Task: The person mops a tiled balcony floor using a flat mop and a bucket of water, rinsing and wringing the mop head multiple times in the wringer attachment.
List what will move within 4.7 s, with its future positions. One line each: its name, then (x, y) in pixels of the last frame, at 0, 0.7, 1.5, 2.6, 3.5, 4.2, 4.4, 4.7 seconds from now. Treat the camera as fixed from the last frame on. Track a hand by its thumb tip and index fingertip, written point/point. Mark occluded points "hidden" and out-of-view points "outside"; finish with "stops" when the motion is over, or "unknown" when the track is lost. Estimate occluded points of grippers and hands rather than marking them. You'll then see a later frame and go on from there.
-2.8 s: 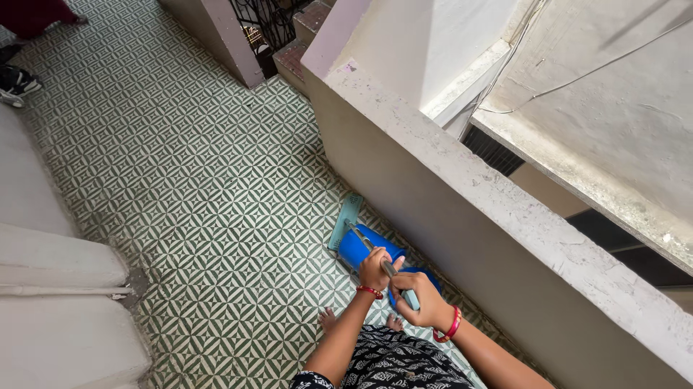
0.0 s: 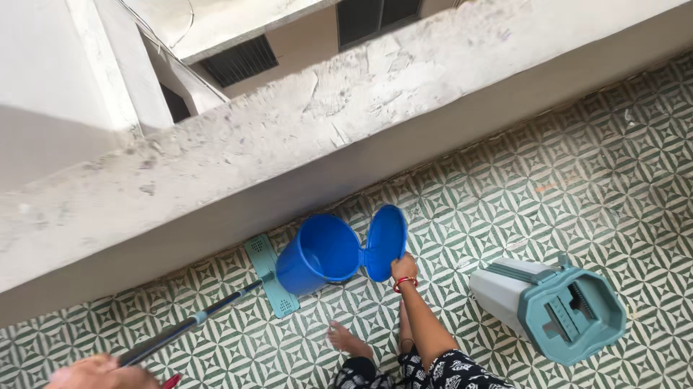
teal flat mop with steel handle: (200, 317) (350, 282) outside outside outside outside outside outside
blue plastic bin with hinged lid: (323, 255) (651, 236) outside outside outside hidden hidden hidden
left hand: (109, 369)/(114, 378) (367, 263)/(358, 274) outside outside outside outside outside outside
right hand: (398, 258)/(402, 253) (684, 302)/(684, 294) outside outside outside outside outside outside

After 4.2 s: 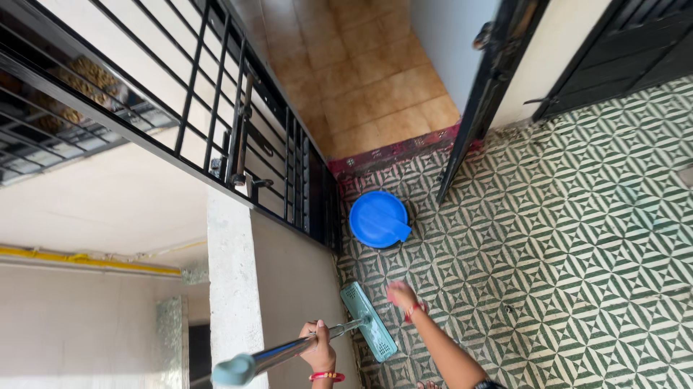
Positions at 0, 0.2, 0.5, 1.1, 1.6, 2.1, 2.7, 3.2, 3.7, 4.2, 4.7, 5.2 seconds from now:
teal flat mop with steel handle: (330, 333) (344, 325) (339, 331) outside outside outside outside hidden outside outside outside outside
left hand: (320, 319)/(323, 333) (336, 303)/(336, 311) (349, 315)/(342, 310) outside outside outside outside unknown
right hand: (379, 278)/(381, 276) (408, 343)/(409, 346) (499, 382)/(492, 375) outside outside outside outside outside outside outside outside outside

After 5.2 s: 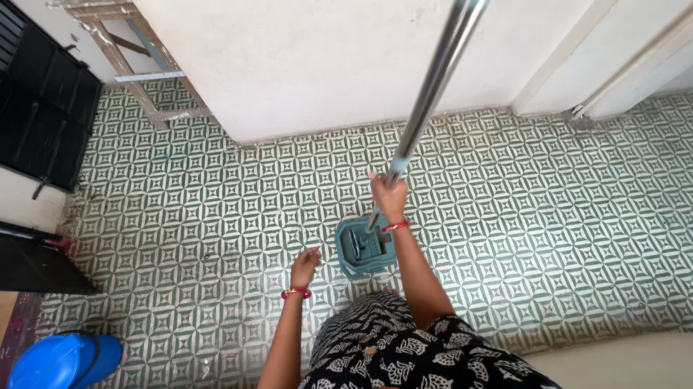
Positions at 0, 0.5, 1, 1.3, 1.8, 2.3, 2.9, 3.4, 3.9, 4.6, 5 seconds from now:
teal flat mop with steel handle: (397, 168) (405, 154) (379, 170) (372, 155) (354, 174) (352, 165) (384, 159) (391, 184) (399, 178) (403, 176) (405, 177)
left hand: (319, 248)/(320, 244) (320, 243)/(320, 238) (315, 244)/(314, 240) (316, 243)/(316, 239) (312, 249)/(311, 244) (318, 246)/(318, 241) (314, 247)/(314, 241) (317, 239)/(318, 234) (320, 228)/(322, 223) (327, 228)/(329, 223) (332, 227)/(335, 222)
right hand: (374, 173)/(376, 189) (382, 158)/(380, 173) (358, 176)/(362, 190) (353, 154)/(356, 173) (337, 180)/(343, 196) (336, 173)/(340, 187) (361, 160)/(368, 175) (397, 134)/(407, 158) (414, 115)/(422, 144) (417, 110)/(426, 140) (416, 110)/(428, 142)

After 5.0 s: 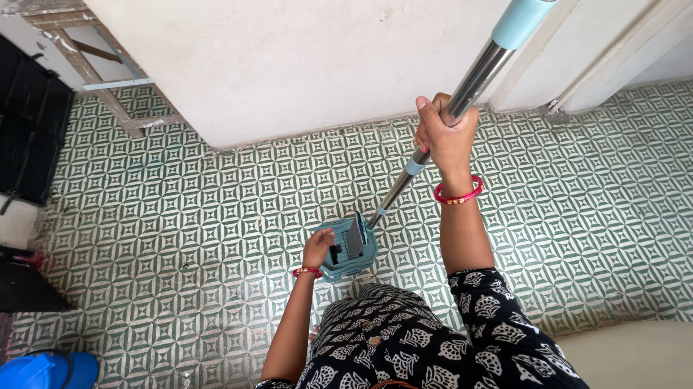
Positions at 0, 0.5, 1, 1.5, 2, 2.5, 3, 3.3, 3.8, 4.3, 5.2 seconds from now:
teal flat mop with steel handle: (415, 165) (412, 164) (408, 168) (465, 167) (639, 234) (630, 230) outside outside outside outside (666, 318)
left hand: (333, 231)/(334, 226) (348, 226)/(348, 222) (392, 201)/(387, 168) (451, 193)/(462, 176) (564, 232)/(571, 201) outside outside outside (676, 294)/(681, 288) (652, 270)/(685, 260) (627, 334)/(623, 328)
right hand: (420, 98)/(434, 129) (415, 98)/(426, 126) (391, 132)/(406, 158) (447, 151)/(453, 172) outside/(690, 212) (615, 236)/(627, 229) outside outside outside (654, 267)/(652, 272) (614, 306)/(607, 310)

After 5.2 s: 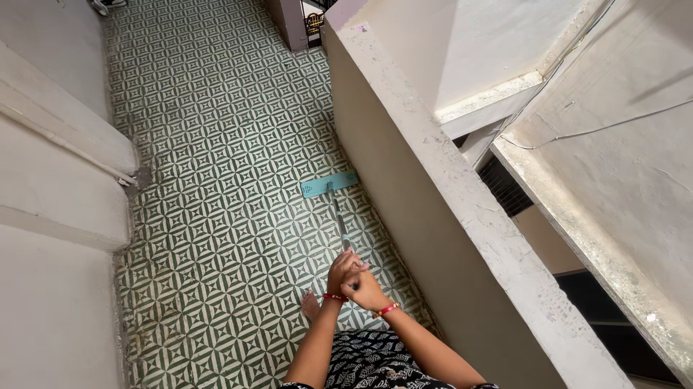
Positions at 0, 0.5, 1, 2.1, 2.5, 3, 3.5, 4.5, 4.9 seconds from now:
teal flat mop with steel handle: (344, 240) (389, 297) (308, 230) (319, 297) (246, 231) (208, 231) (312, 310) (233, 325) (183, 318)
left hand: (364, 266)/(358, 266) (436, 345)/(426, 337) (324, 310)/(309, 288) (352, 325)/(352, 320) (276, 341)/(256, 323) (259, 385)/(245, 382) (352, 336)/(338, 320) outside outside
right hand: (346, 289)/(349, 292) (457, 344)/(453, 362) (330, 260)/(330, 248) (369, 350)/(350, 322) (273, 257)/(270, 242) (240, 267)/(234, 246) (365, 338)/(342, 318) (293, 348)/(273, 330) (236, 336)/(220, 322)

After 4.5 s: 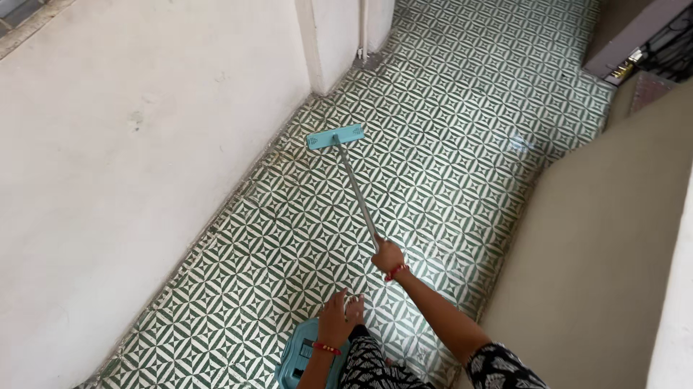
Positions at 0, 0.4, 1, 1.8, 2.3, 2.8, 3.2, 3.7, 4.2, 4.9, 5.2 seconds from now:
teal flat mop with steel handle: (361, 202) (342, 166) (394, 291) (297, 267) (285, 256) (346, 327) outside outside (504, 366) (510, 313) outside
left hand: (357, 310)/(346, 287) (342, 299)/(333, 282) (431, 339)/(434, 316) (319, 339)/(300, 312) (295, 293)/(281, 267) (380, 373)/(365, 344) outside outside outside/(438, 358) (390, 384)/(394, 365) outside
right hand: (376, 257)/(376, 233) (355, 210)/(354, 193) (460, 379)/(434, 331) (303, 309)/(306, 302) (260, 305)/(280, 310) outside outside outside outside (463, 324)/(464, 336) outside

